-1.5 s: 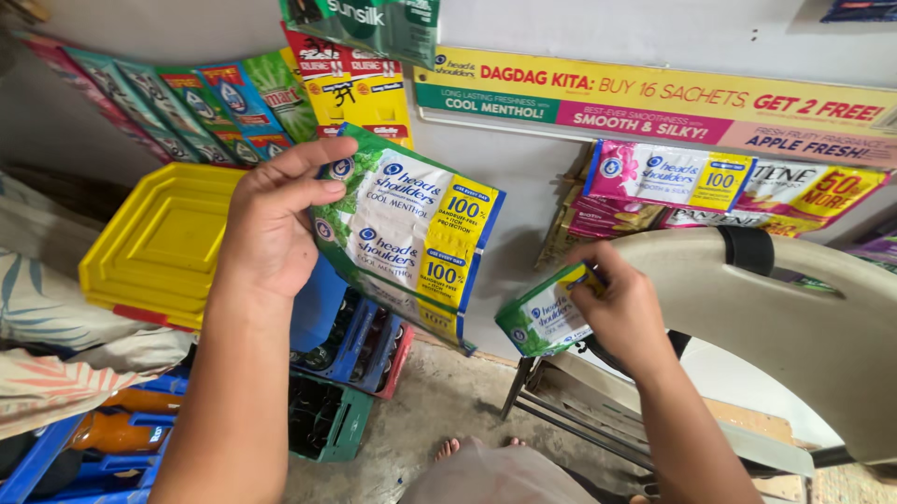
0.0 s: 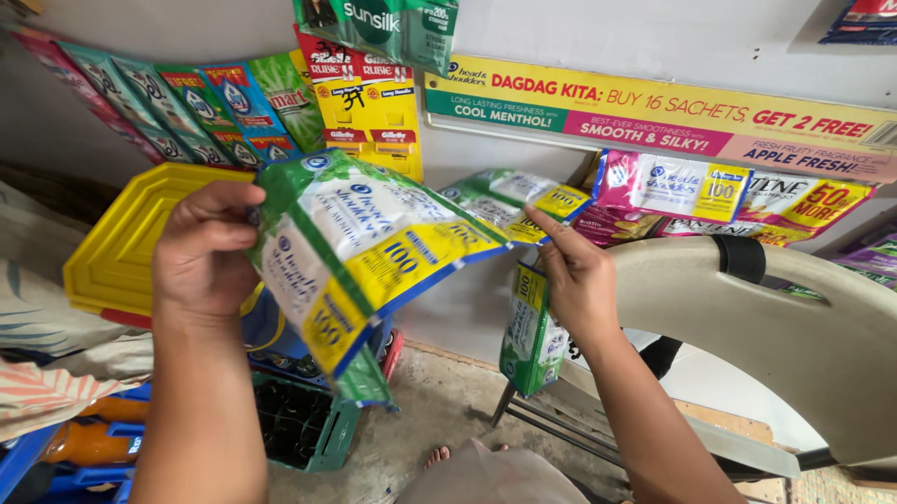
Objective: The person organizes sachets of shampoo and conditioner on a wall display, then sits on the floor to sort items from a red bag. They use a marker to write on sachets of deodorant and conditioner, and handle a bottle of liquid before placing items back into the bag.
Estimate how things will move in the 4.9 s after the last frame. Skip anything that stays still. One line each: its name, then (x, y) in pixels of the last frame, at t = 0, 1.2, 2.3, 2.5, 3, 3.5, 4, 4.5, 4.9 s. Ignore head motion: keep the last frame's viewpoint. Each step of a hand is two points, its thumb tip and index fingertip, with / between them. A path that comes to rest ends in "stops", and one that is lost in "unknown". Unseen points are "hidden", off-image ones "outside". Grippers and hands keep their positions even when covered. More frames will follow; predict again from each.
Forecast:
long green Head & Shoulders sachet strip: (378, 252) (485, 239) (485, 239) (477, 225) (478, 213) (484, 230) (502, 225) (500, 226) (501, 240)
short green Head & Shoulders sachet piece: (533, 330) (546, 325) (546, 314) (549, 311) (572, 361) (543, 377) (527, 371) (536, 379) (537, 374)
left hand: (242, 235)/(253, 198) (451, 205)/(457, 163) (450, 193)/(444, 143) (441, 165)/(425, 116) (447, 164)/(422, 104) (454, 148)/(457, 120) (486, 127)/(485, 100) (483, 135)/(483, 114) (466, 111)/(471, 133)
right hand: (540, 240)/(531, 207) (560, 219)/(543, 181) (551, 196)/(546, 165) (560, 195)/(588, 148) (566, 257)/(550, 241) (521, 277)/(512, 265) (549, 253)/(536, 252) (553, 265)/(539, 261) (558, 256)/(542, 261)

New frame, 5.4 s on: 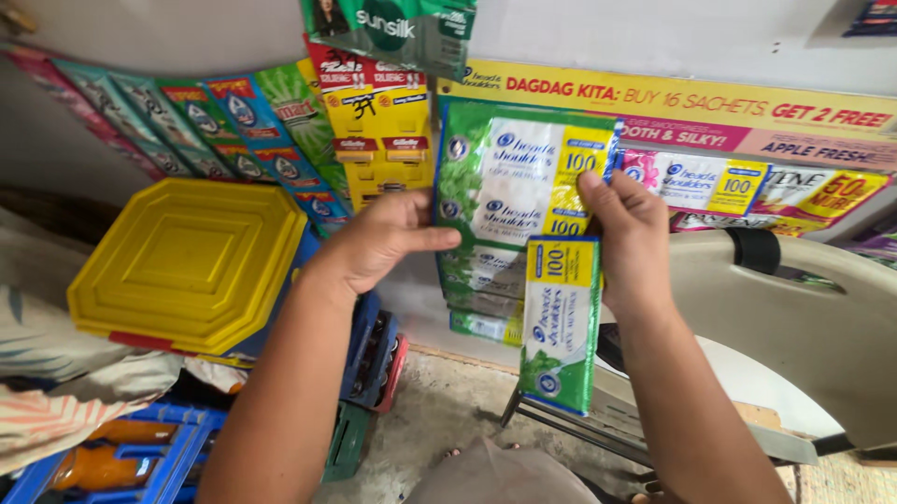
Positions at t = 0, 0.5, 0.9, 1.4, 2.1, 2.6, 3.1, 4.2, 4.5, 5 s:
long green Head & Shoulders sachet strip: (512, 203) (477, 221) (456, 210) (465, 202) (476, 215) (497, 225) (499, 236) (489, 213) (494, 217) (521, 232)
short green Head & Shoulders sachet piece: (561, 322) (560, 343) (537, 320) (521, 296) (518, 341) (530, 371) (532, 383) (535, 363) (521, 319) (504, 277)
left hand: (456, 237)/(470, 214) (415, 194)/(427, 194) (378, 135)/(398, 135) (371, 133)/(391, 131) (416, 122)/(429, 130) (451, 170)/(456, 173) (446, 244)/(449, 245) (445, 192)/(441, 202) (445, 208)/(433, 215) (460, 288)/(437, 319)
right hand: (589, 176)/(572, 185) (589, 204)/(566, 213) (546, 219)/(554, 192) (549, 191)/(552, 196) (527, 252)/(527, 252) (537, 289)/(536, 295) (526, 300)/(525, 305) (535, 285)/(543, 263) (546, 229)/(563, 247) (553, 176)/(552, 208)

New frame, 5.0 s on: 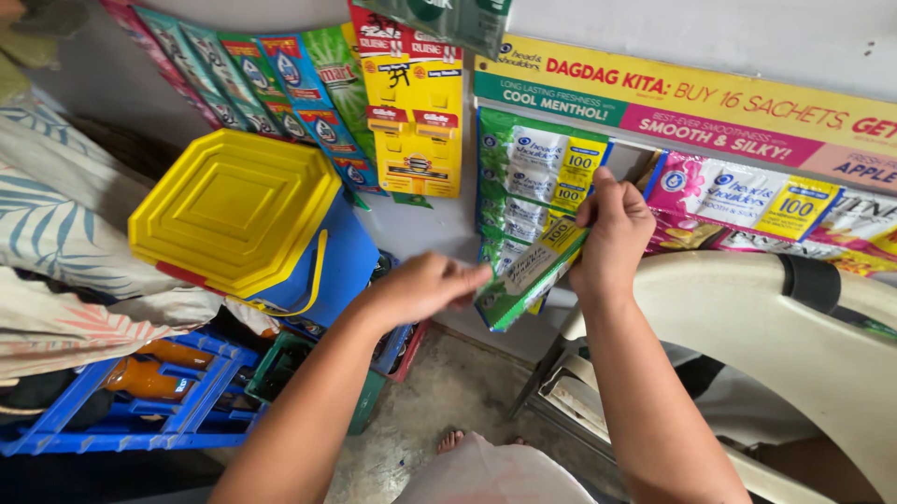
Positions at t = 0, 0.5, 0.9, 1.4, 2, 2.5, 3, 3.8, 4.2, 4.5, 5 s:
short green Head & Shoulders sachet piece: (533, 273) (550, 225) (554, 221) (572, 179) (578, 155) (592, 174) (585, 170) (592, 157) hidden hidden hidden
left hand: (485, 276)/(459, 304) (499, 286)/(478, 242) (503, 211)/(494, 209) (521, 152)/(515, 155) (534, 107)/(501, 100) (547, 129)/(526, 120) (529, 137)/(513, 129) (363, 274)/(333, 255) (188, 461)/(136, 451) outside outside
right hand: (606, 172)/(598, 207) (677, 157)/(655, 189) (669, 183)/(659, 206) (643, 203)/(645, 184) (693, 195)/(712, 161) (680, 198)/(697, 166) (675, 203)/(698, 167) (447, 286)/(433, 229) (301, 426)/(262, 371) outside outside

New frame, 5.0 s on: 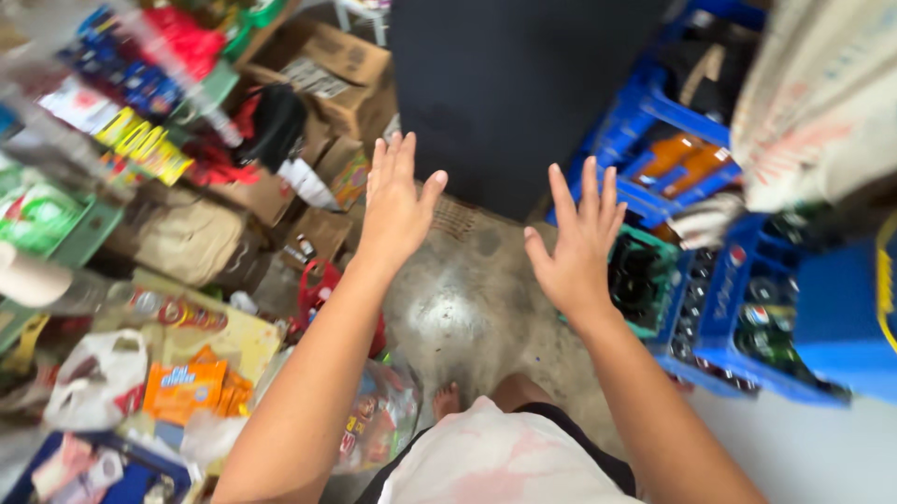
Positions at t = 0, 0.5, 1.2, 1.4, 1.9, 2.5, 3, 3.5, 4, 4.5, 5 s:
Cream Silk conditioner sachet strip: hidden hidden hidden hidden hidden hidden hidden (321, 339) (321, 339) (326, 328) (299, 320)
left hand: (442, 177)/(408, 134) (351, 210)/(307, 183) (265, 245)/(222, 232) (256, 252)/(212, 241) (211, 289)/(165, 285) (208, 322)/(170, 322) (233, 327)/(201, 331) (290, 342)/(270, 341) (309, 342)/(299, 345) (304, 331)/(300, 336) (274, 321)/(277, 327)
right hand: (528, 234)/(554, 169) (444, 236)/(444, 171) (339, 253)/(312, 197) (322, 256)/(290, 203) (291, 292)/(247, 248) (276, 312)/(237, 271) (295, 303)/(259, 268) (294, 307)/(265, 275) (302, 305)/(275, 281) stops

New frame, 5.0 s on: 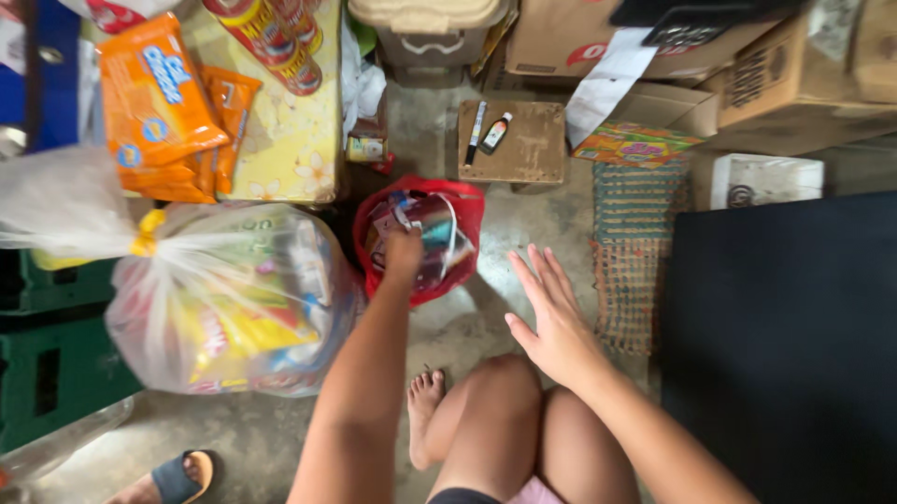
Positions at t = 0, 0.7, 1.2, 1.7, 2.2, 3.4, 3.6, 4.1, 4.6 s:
Cream Silk conditioner sachet strip: (437, 241) (442, 342) outside outside outside outside outside outside outside
left hand: (416, 224)/(411, 229) (395, 345)/(399, 344) outside outside outside unknown
right hand: (509, 318)/(515, 254) outside/(587, 421) outside outside unknown

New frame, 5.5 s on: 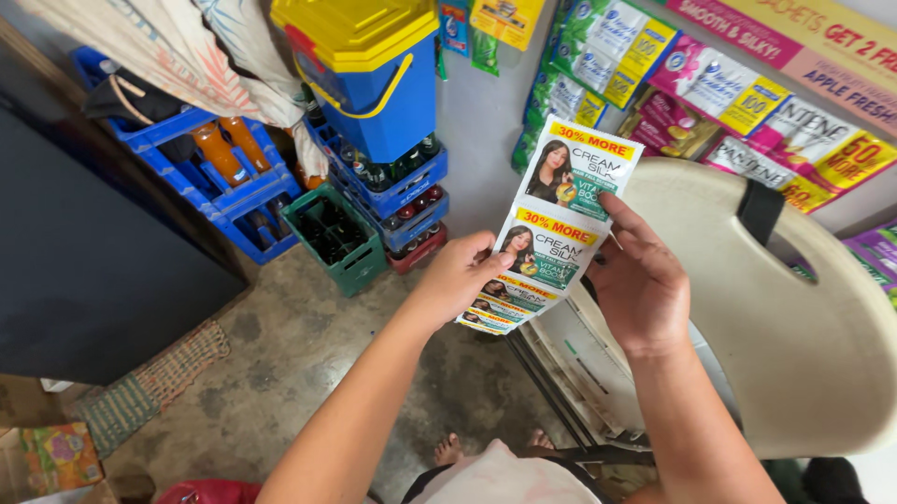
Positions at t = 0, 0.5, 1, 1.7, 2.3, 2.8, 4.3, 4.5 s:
Cream Silk conditioner sachet strip: (549, 235) (613, 198) (779, 16) outside outside outside outside outside
left hand: (509, 259)/(495, 270) (590, 162)/(581, 177) outside unknown
right hand: (629, 239)/(603, 198) (755, 147)/(738, 94) outside unknown

